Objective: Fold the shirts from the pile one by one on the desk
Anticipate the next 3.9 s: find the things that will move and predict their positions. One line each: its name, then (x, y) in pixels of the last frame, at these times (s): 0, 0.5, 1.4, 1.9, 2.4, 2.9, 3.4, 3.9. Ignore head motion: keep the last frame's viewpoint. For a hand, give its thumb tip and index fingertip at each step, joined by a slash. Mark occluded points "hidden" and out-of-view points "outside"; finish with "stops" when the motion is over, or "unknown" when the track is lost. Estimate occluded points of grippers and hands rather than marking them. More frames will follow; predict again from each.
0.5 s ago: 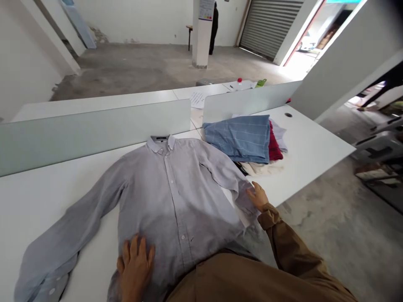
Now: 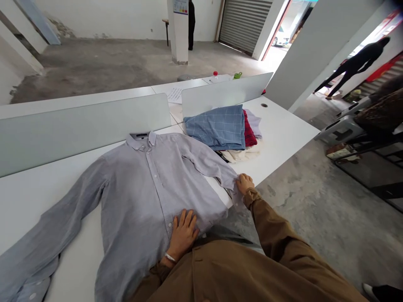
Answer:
light grey button-up shirt: (156, 197) (156, 196) (155, 192) (160, 195) (162, 194) (159, 184) stops
left hand: (195, 229)/(197, 217) (215, 217)/(213, 205) (197, 215)/(196, 203) (161, 203)/(160, 195) (127, 175)/(124, 171) (100, 165)/(98, 166) (96, 169)/(94, 169) (82, 184)/(74, 181)

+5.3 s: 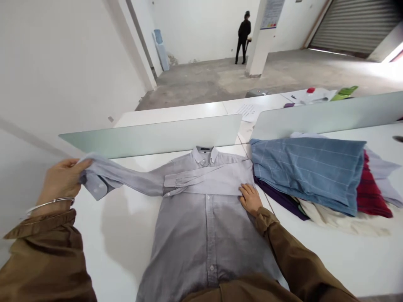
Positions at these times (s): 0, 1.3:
left hand: (92, 159)/(90, 160) (180, 182)/(175, 175)
right hand: (242, 195)/(239, 188) (226, 179)/(224, 180)

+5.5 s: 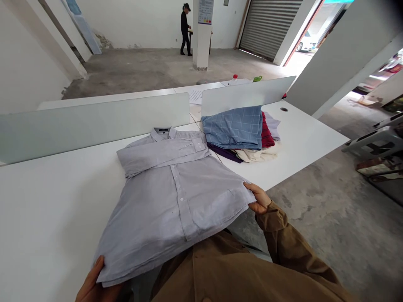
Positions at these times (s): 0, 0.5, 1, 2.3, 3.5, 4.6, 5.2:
light grey button-up shirt: (178, 197) (184, 201) (180, 196) (173, 180) (169, 181) (169, 181) (164, 183)
right hand: (243, 185)/(237, 180) (261, 199)/(253, 188) (246, 175)/(241, 170) (206, 138)/(204, 138) (184, 149)/(182, 145) (212, 181)/(213, 177) (206, 157)/(211, 154)

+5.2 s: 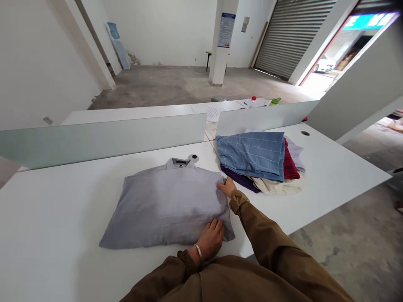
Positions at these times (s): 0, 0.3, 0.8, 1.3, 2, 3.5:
light grey button-up shirt: (170, 206) (172, 204) (145, 202) (152, 205) (155, 204) (171, 248)
left hand: (222, 237)/(225, 229) (217, 225)/(220, 225) (134, 224)/(135, 220) (108, 237)/(103, 237) (127, 225)/(114, 224) unknown
right hand: (218, 183)/(224, 180) (217, 179)/(217, 179) (144, 159)/(147, 157) (141, 198)/(136, 191) (179, 214)/(179, 204) (203, 216)/(199, 207)

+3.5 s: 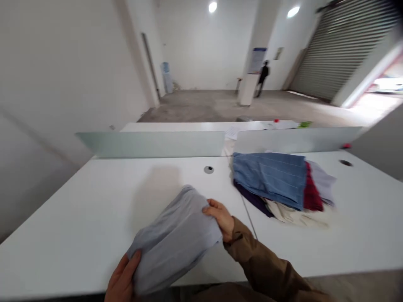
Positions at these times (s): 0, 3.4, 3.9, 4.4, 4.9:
blue checked shirt: (271, 176) (207, 226) (208, 226) (205, 229) (211, 222)
right hand: (203, 211)/(203, 206) (258, 198)/(263, 203) (226, 216)/(227, 211) (207, 211)/(210, 202) (241, 172)/(237, 171)

